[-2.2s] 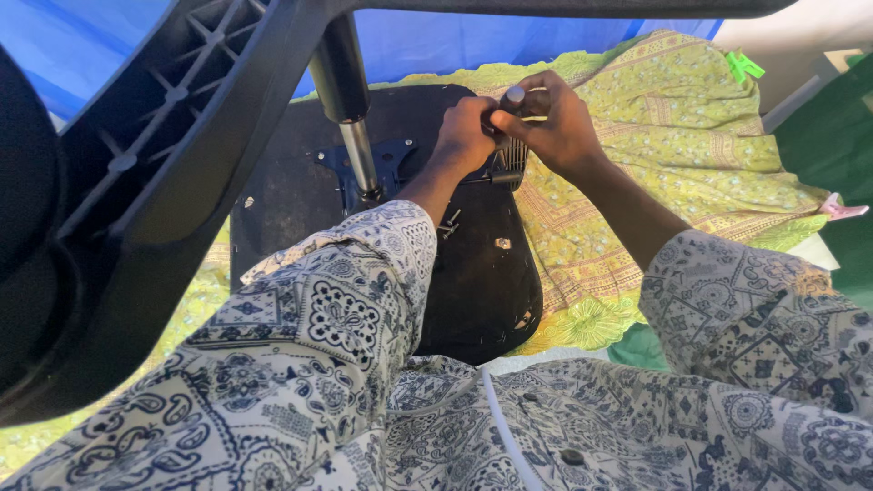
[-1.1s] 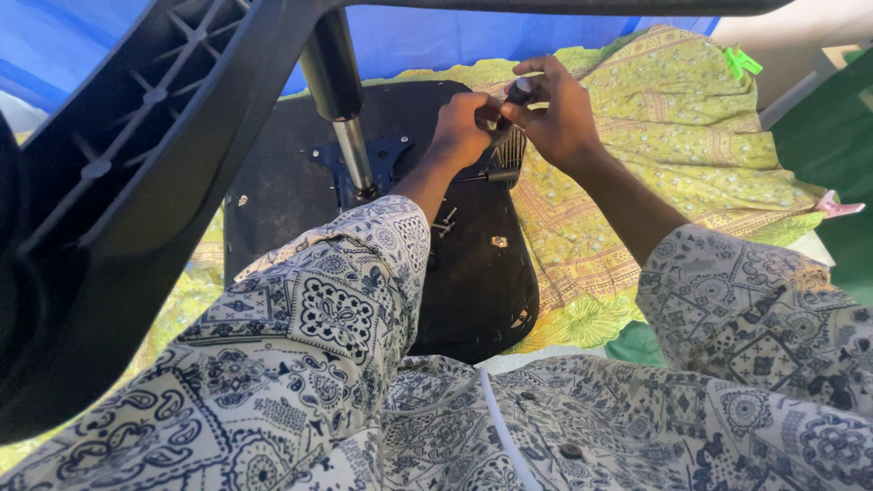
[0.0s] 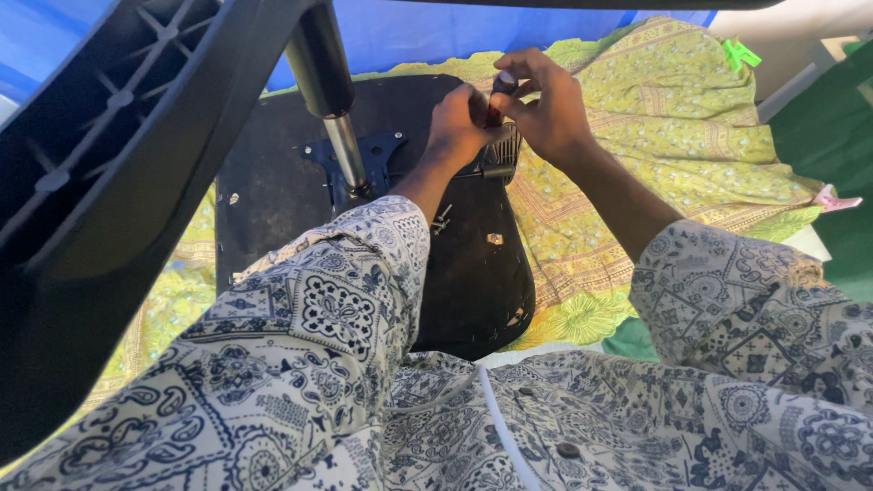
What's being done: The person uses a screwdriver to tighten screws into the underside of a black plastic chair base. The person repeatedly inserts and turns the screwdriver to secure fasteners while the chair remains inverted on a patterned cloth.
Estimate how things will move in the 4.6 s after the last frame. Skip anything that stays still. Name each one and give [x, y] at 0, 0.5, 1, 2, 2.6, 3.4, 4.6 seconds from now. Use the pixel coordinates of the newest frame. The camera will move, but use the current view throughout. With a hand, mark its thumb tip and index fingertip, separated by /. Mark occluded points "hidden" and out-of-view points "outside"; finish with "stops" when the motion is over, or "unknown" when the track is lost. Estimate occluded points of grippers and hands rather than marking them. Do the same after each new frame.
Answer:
red and black screwdriver: [495, 113] [498, 105] [498, 112] [493, 124] [490, 125] [485, 129] [499, 118]
left hand: [506, 132]/[482, 116] [465, 162]/[462, 151] [461, 168]/[468, 153] [464, 173]/[465, 153] [466, 178]/[461, 158] [465, 177]/[457, 160] [475, 170]/[465, 144]
right hand: [497, 102]/[504, 66] [518, 92]/[500, 64] [519, 98]/[500, 72] [495, 108]/[496, 79] [496, 110]/[493, 78] [490, 114]/[495, 80] [513, 98]/[506, 77]

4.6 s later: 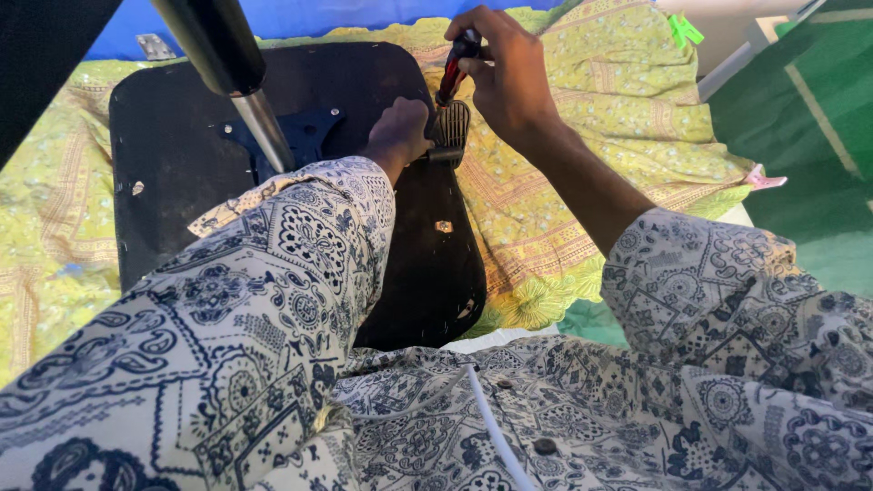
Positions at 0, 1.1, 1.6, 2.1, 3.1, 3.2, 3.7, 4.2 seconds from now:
red and black screwdriver: [450, 82] [446, 79] [431, 89] [426, 82] [442, 91] [442, 91] [450, 84] [449, 87]
left hand: [432, 148]/[421, 120] [417, 145]/[412, 130] [410, 149]/[418, 132] [438, 110]/[427, 83] [432, 105]/[443, 89] [436, 102]/[446, 87] [449, 97]/[453, 78] [454, 105]/[446, 79]
right hand: [465, 61]/[456, 34] [464, 64]/[455, 38] [435, 65]/[431, 29] [422, 62]/[443, 26] [444, 66]/[446, 31] [445, 71]/[441, 34] [457, 64]/[451, 39] [449, 71]/[449, 43]

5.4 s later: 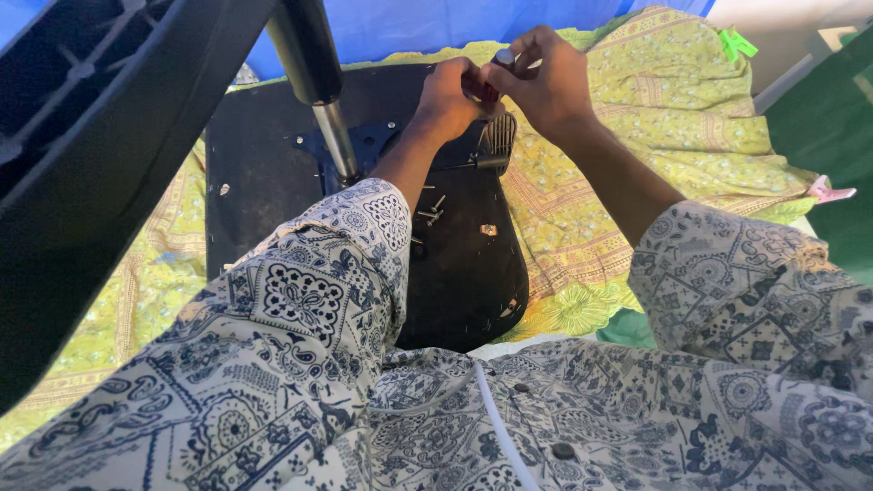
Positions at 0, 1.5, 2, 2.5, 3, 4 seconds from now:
left hand: [497, 110]/[480, 90] [494, 109]/[491, 89] [498, 116]/[494, 92] [515, 123]/[480, 100] [496, 108]/[505, 95] [493, 117]/[477, 91]
right hand: [490, 72]/[516, 52] [491, 79]/[507, 49] [491, 76]/[505, 62] [493, 72]/[509, 58] [508, 73]/[511, 48] [494, 74]/[510, 52]

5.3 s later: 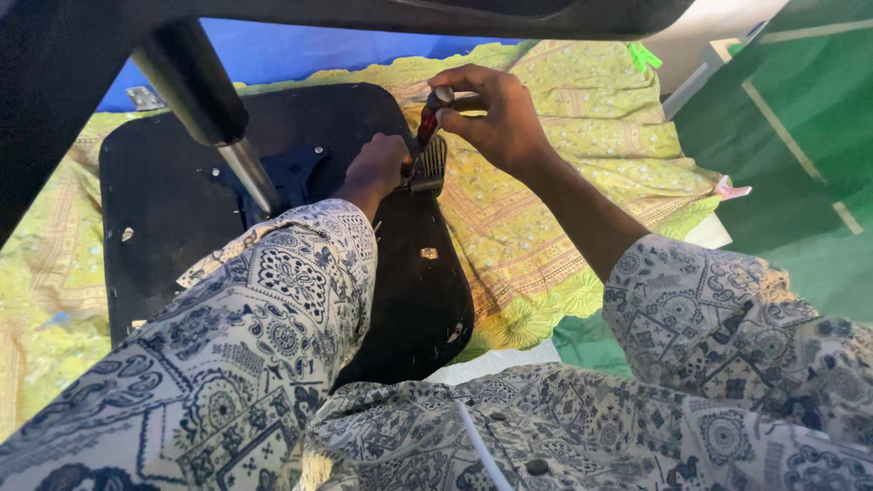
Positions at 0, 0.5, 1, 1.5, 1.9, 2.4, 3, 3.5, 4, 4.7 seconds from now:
red and black screwdriver: [426, 130] [424, 122] [423, 118] [410, 120] [412, 120] [408, 122] [410, 118] [411, 123] stops
left hand: [400, 175]/[408, 164] [410, 177]/[404, 159] [408, 168]/[385, 157] [390, 180]/[392, 167] [398, 179]/[389, 164] [407, 179]/[393, 166] [406, 180]/[395, 155] [414, 176]/[395, 172] [402, 186]/[406, 174] [402, 183]/[400, 169]
right hand: [442, 120]/[436, 84] [440, 112]/[434, 78] [441, 108]/[437, 72] [421, 101]/[416, 65] [424, 103]/[418, 67] [403, 99]/[405, 71] [408, 103]/[404, 61] [408, 100]/[410, 74] stops

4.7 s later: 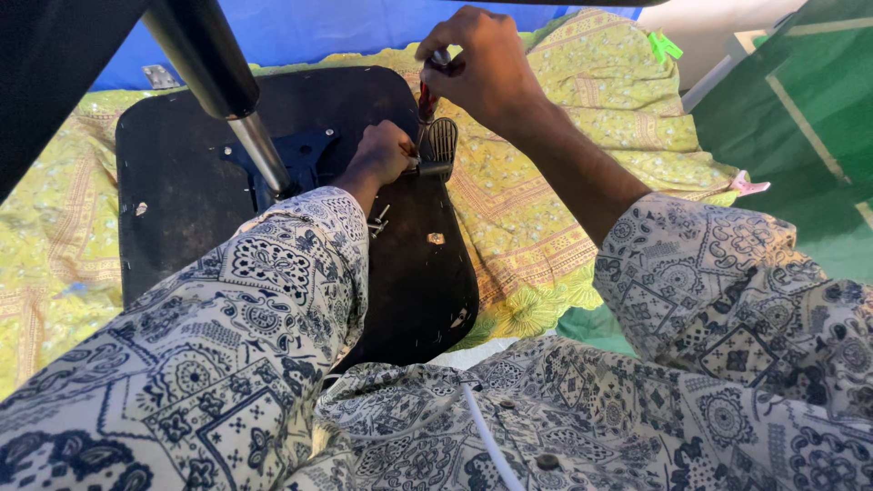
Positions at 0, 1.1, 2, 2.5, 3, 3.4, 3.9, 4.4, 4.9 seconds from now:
left hand: [413, 164]/[412, 150] [432, 123]/[420, 105] [450, 102]/[421, 79] [451, 107]/[422, 83] [450, 104]/[423, 80] [439, 106]/[435, 82] [444, 110]/[443, 88] [441, 104]/[438, 86] [447, 109]/[425, 88]
right hand: [425, 72]/[427, 52] [410, 81]/[426, 47] [424, 61]/[437, 37] [422, 66]/[435, 47] [423, 64]/[436, 48] [427, 65]/[437, 38] [443, 81]/[439, 49] [440, 82]/[439, 50] [426, 77]/[445, 55]

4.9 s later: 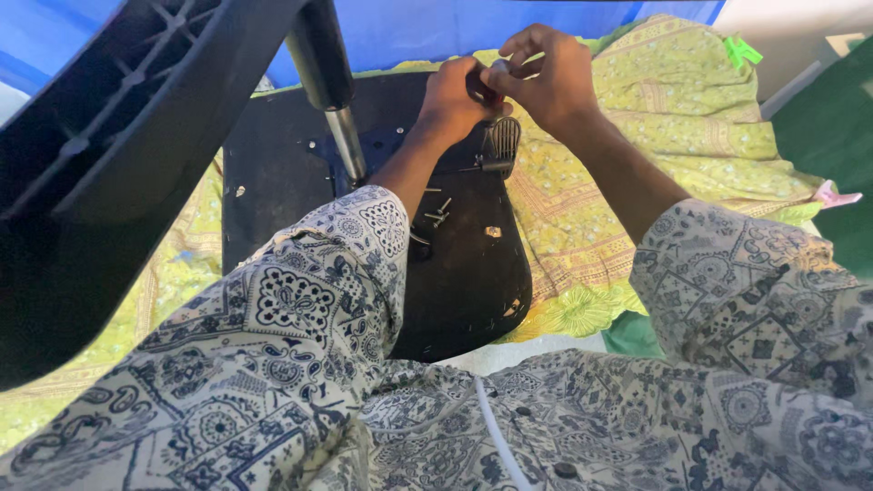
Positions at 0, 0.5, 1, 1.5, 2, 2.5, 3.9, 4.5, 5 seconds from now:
red and black screwdriver: [492, 97] [492, 101] [493, 100] [498, 101] [499, 99] [494, 97] [497, 87] [468, 117] [464, 151]
left hand: [506, 109]/[486, 88] [500, 109]/[488, 80] [501, 110]/[492, 88] [506, 112]/[493, 88] [497, 104]/[504, 86] [500, 111]/[498, 78] [471, 148]/[464, 139] [402, 175]/[412, 171] [396, 166]/[399, 160]
right hand: [489, 77]/[510, 55] [481, 82]/[503, 61] [488, 87]/[509, 61] [501, 80]/[511, 52] [509, 85]/[518, 48] [504, 84]/[504, 47] [504, 81]/[515, 34] [494, 97]/[518, 81] [485, 134]/[497, 130]

